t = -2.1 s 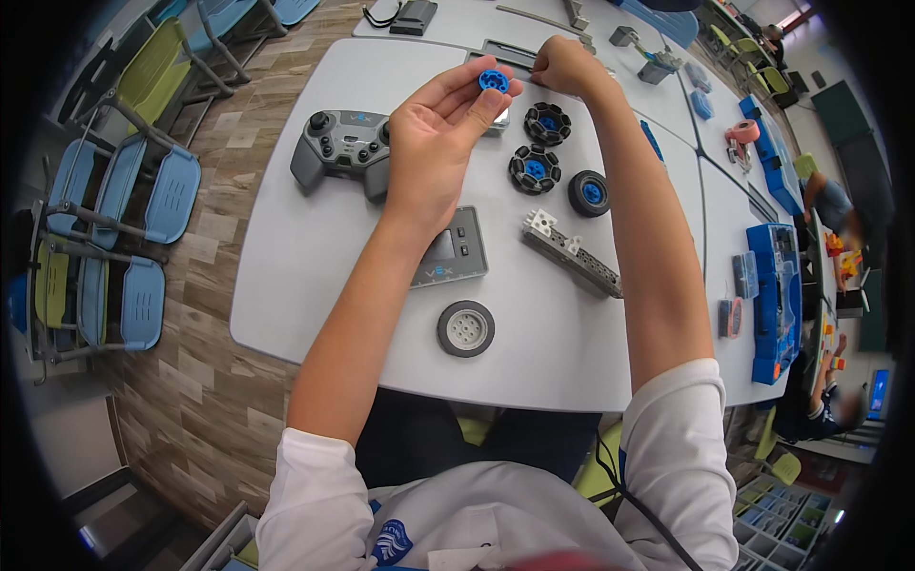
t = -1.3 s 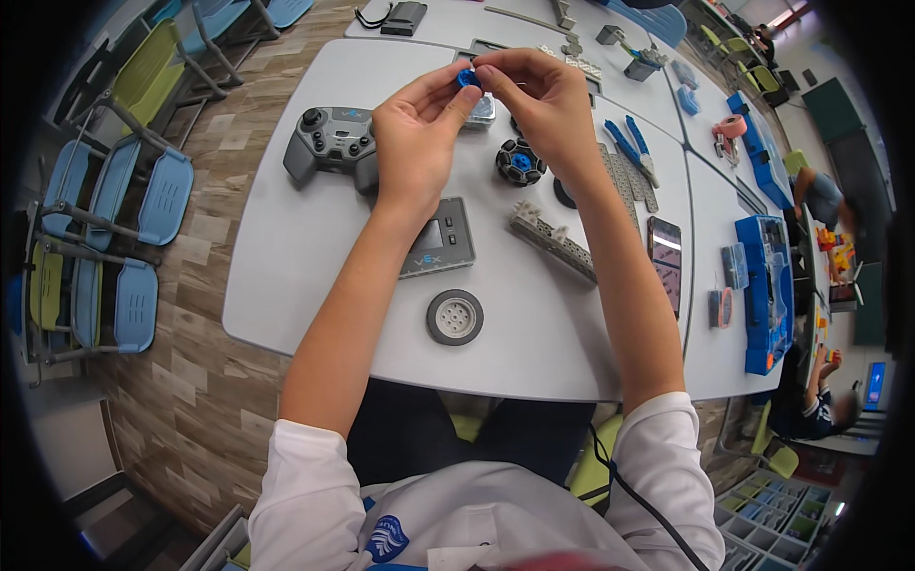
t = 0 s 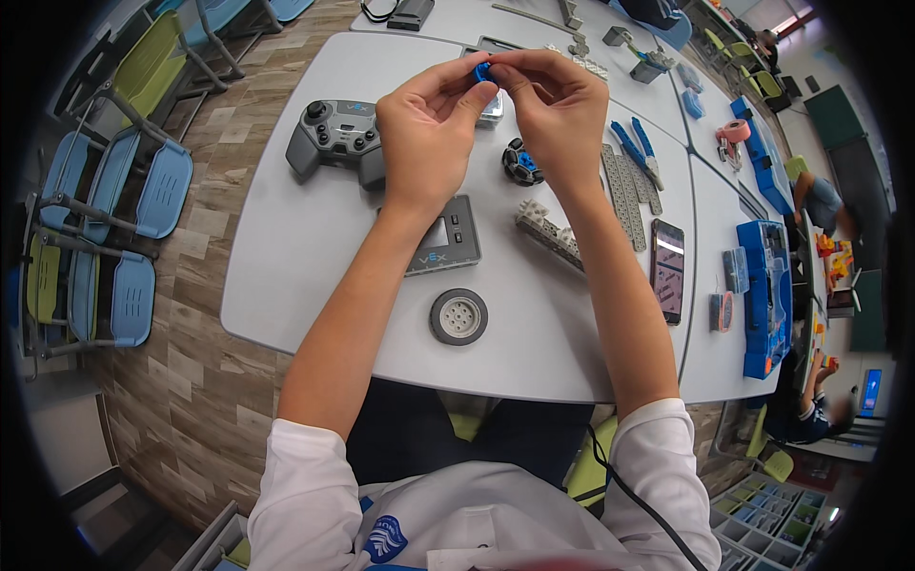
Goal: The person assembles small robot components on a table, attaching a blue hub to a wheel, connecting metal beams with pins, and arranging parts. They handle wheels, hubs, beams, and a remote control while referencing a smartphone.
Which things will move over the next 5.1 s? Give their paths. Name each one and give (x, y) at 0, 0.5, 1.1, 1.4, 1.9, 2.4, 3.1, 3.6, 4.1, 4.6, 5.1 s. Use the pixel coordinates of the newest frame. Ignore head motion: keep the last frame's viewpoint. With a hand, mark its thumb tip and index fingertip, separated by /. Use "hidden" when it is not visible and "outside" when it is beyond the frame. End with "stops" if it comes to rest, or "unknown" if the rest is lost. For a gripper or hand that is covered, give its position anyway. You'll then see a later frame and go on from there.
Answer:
small blue plastic hub: (483, 71) (470, 68) (471, 73) (470, 74) (491, 78) (492, 84) (473, 83) (481, 80) (484, 83) (472, 84) (462, 79)
left hand: (494, 85)/(485, 55) (483, 79)/(471, 55) (482, 81)/(471, 58) (483, 82)/(470, 60) (504, 93)/(489, 64) (499, 98)/(489, 70) (468, 82)/(473, 71) (479, 82)/(478, 71) (482, 85)/(479, 71) (467, 83)/(465, 73) (454, 81)/(452, 71)
right hand: (496, 64)/(493, 56) (557, 53)/(562, 56) (541, 76)/(533, 71) (538, 74)/(536, 67) (517, 80)/(515, 68) (507, 91)/(505, 80) (492, 100)/(490, 88) (499, 96)/(497, 92) (496, 101)/(499, 99) (480, 104)/(494, 109) (466, 104)/(484, 115)

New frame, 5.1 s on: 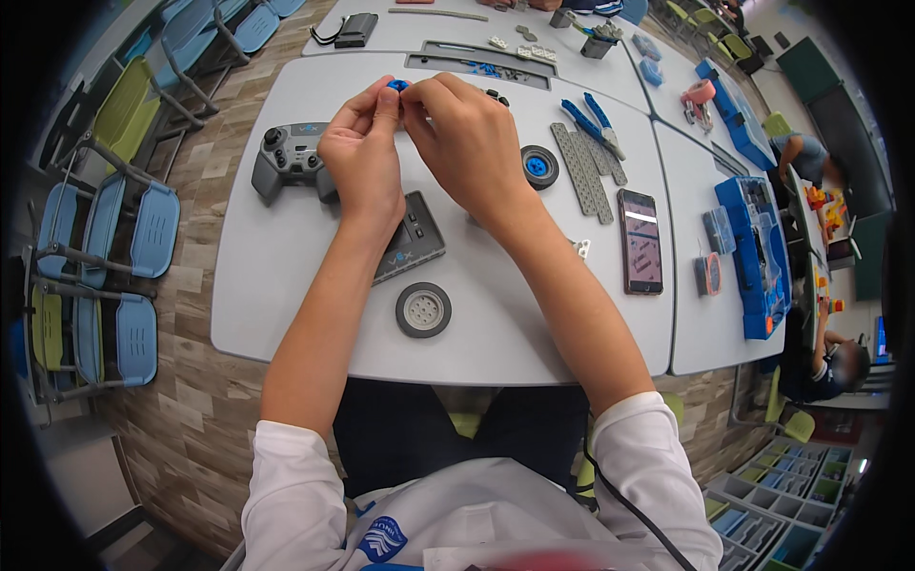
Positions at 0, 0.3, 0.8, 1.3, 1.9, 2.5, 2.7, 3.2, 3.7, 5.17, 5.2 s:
small blue plastic hub: (397, 86) (394, 87) (401, 82) (396, 88) (413, 91) (416, 84) (424, 81) (444, 84) (456, 92) (388, 65) (380, 64)
left hand: (390, 89)/(390, 79) (384, 86)/(387, 75) (394, 83)/(392, 73) (384, 88)/(387, 80) (400, 83)/(405, 72) (407, 83)/(417, 71) (417, 83)/(424, 69) (452, 95)/(443, 64) (464, 110)/(454, 75) (401, 78)/(394, 52) (385, 72)/(379, 48)
right hand: (402, 108)/(421, 115) (404, 108)/(412, 99) (407, 103)/(414, 92) (401, 106)/(410, 104) (439, 86)/(442, 75) (485, 63)/(474, 64) (481, 63)/(470, 63) (473, 87)/(475, 77) (469, 99)/(471, 91) (478, 73)/(465, 69) (473, 64)/(461, 62)

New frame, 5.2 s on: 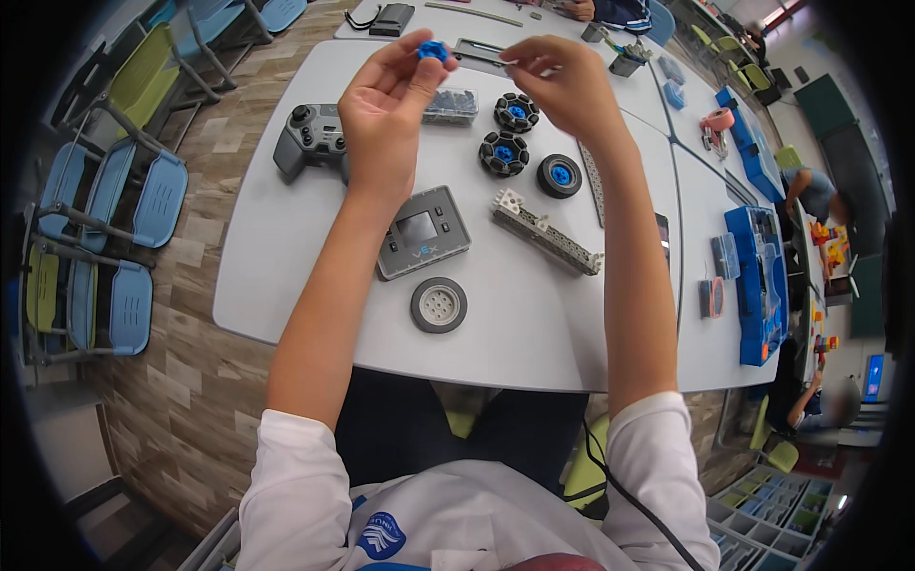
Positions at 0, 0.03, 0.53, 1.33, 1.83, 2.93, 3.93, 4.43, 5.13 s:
small blue plastic hub: (432, 51) (423, 49) (432, 52) (515, 100) (525, 114) (529, 319) (565, 350) (576, 366) hidden
rubber wheel with light gray rim: (439, 304) (439, 304) (439, 304) (439, 304) (439, 304) hidden (508, 322) (541, 369) (589, 398)
left hand: (444, 65)/(438, 39) (428, 58)/(424, 33) (434, 56)/(434, 36) (517, 114)/(521, 84) (519, 120)/(531, 89) (513, 316)/(518, 307) (524, 360)/(481, 271) (560, 416)/(545, 299) (589, 434)/(601, 347)
right hand: (514, 71)/(502, 66) (509, 62)/(497, 58) (476, 45)/(466, 38) (527, 122)/(521, 102) (527, 137)/(543, 95) (525, 332)/(544, 307) (565, 368)/(574, 327) (586, 382)/(585, 344) (568, 389)/(574, 360)

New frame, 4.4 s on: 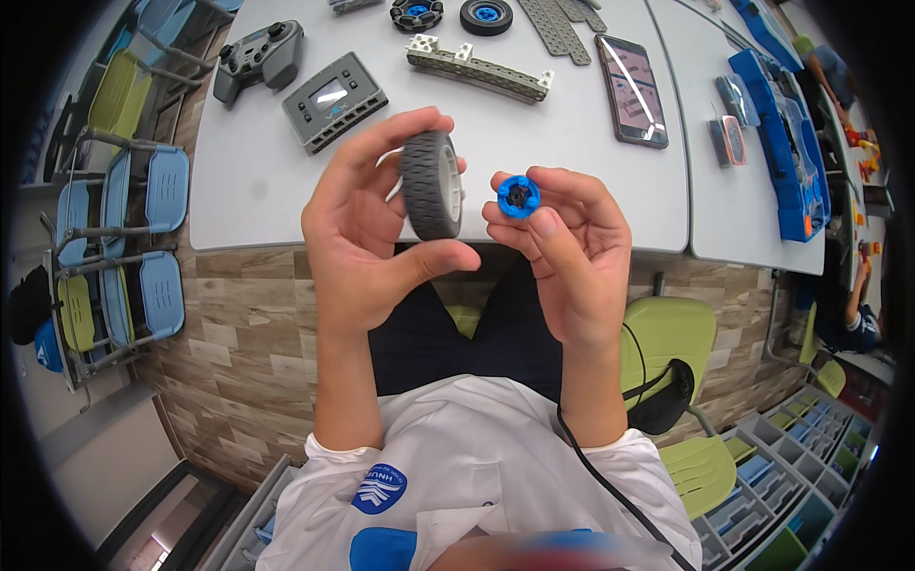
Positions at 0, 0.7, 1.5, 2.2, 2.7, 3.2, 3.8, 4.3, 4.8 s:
rubber wheel with light gray rim: (433, 186) (527, 228) (514, 232) (522, 251) (526, 262) (516, 279) (502, 239) (523, 236) (516, 239)
left hand: (490, 257)/(421, 102) (556, 294)/(506, 139) (544, 291)/(496, 158) (537, 299)/(521, 187) (539, 311)/(531, 201) (520, 327)/(512, 215) (502, 266)/(494, 197) (516, 256)/(512, 203) (517, 271)/(506, 211)
right hand: (534, 215)/(527, 168) (521, 235)/(527, 199) (536, 233)/(498, 194) (547, 253)/(507, 202) (560, 242)/(513, 212) (550, 277)/(507, 225) (584, 260)/(514, 205) (527, 239)/(515, 202) (519, 256)/(527, 229)

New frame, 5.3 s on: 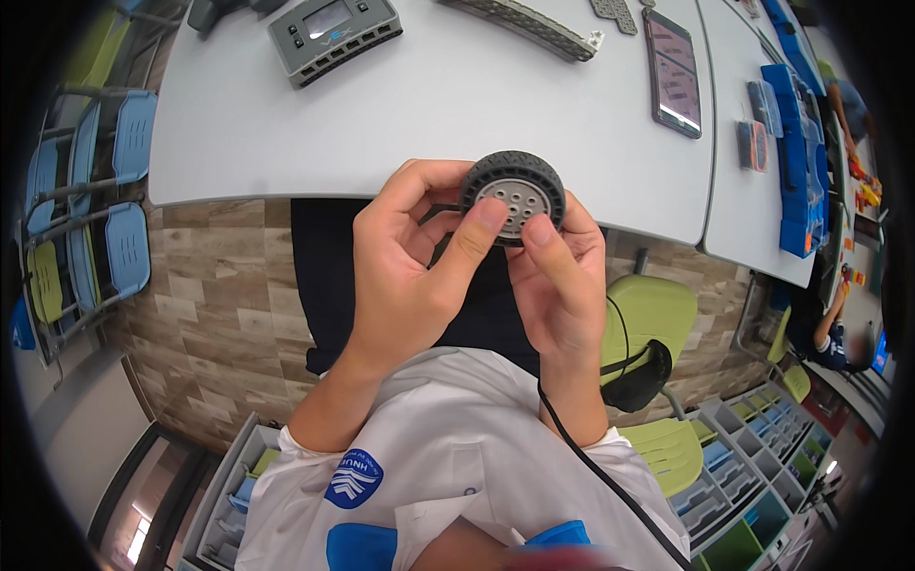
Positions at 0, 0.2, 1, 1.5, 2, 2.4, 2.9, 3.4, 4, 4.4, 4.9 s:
rubber wheel with light gray rim: (513, 200) (518, 203) (518, 202) (521, 209) (521, 205) (520, 203) (521, 205) (524, 208) stops
left hand: (501, 207)/(488, 175) (507, 212)/(491, 180) (497, 208)/(497, 183) (494, 223)/(497, 180) (492, 217)/(498, 177) (497, 218)/(500, 173) (496, 224)/(499, 174) (499, 223)/(496, 174) (488, 234)/(497, 179) (487, 225)/(492, 173) (485, 227)/(493, 179)
right hand: (534, 227)/(526, 186) (548, 222)/(522, 187) (566, 208)/(523, 196) (574, 214)/(523, 194) (587, 218)/(529, 199) (586, 212)/(526, 198) (585, 214)/(527, 191) (590, 218)/(536, 199) (580, 228)/(531, 185) (581, 222)/(531, 181) (587, 219)/(537, 182)

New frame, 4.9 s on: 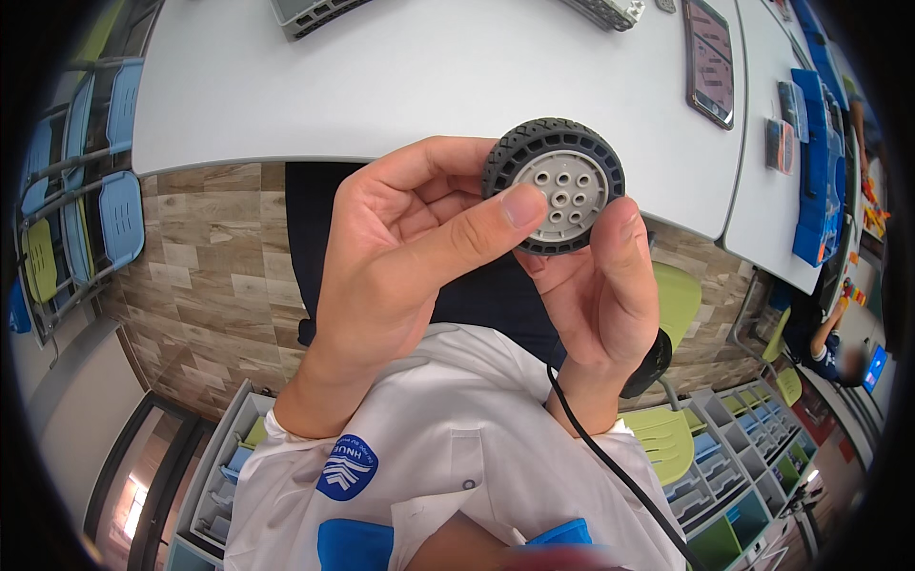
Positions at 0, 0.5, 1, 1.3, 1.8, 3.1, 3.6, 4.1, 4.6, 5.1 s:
small blue plastic hub: hidden hidden hidden (567, 209) (513, 106) (497, 30) stops
rubber wheel with light gray rim: (555, 187) (557, 192) (556, 201) (559, 193) (515, 107) (496, 31) stops
gray beam assembly with white connectors: (606, 11) (606, 11) (606, 11) (606, 11) (606, 11) (606, 11) (606, 11) (606, 11) outside outside
left hand: (511, 205)/(519, 148) (531, 215)/(528, 151) (537, 213)/(537, 155) (539, 214)/(534, 157) (487, 163)/(513, 110) outside outside outside outside outside
right hand: (624, 205)/(569, 157) (623, 209)/(579, 170) (606, 222)/(574, 182) (603, 220)/(576, 177) (559, 138)/(501, 53) unknown

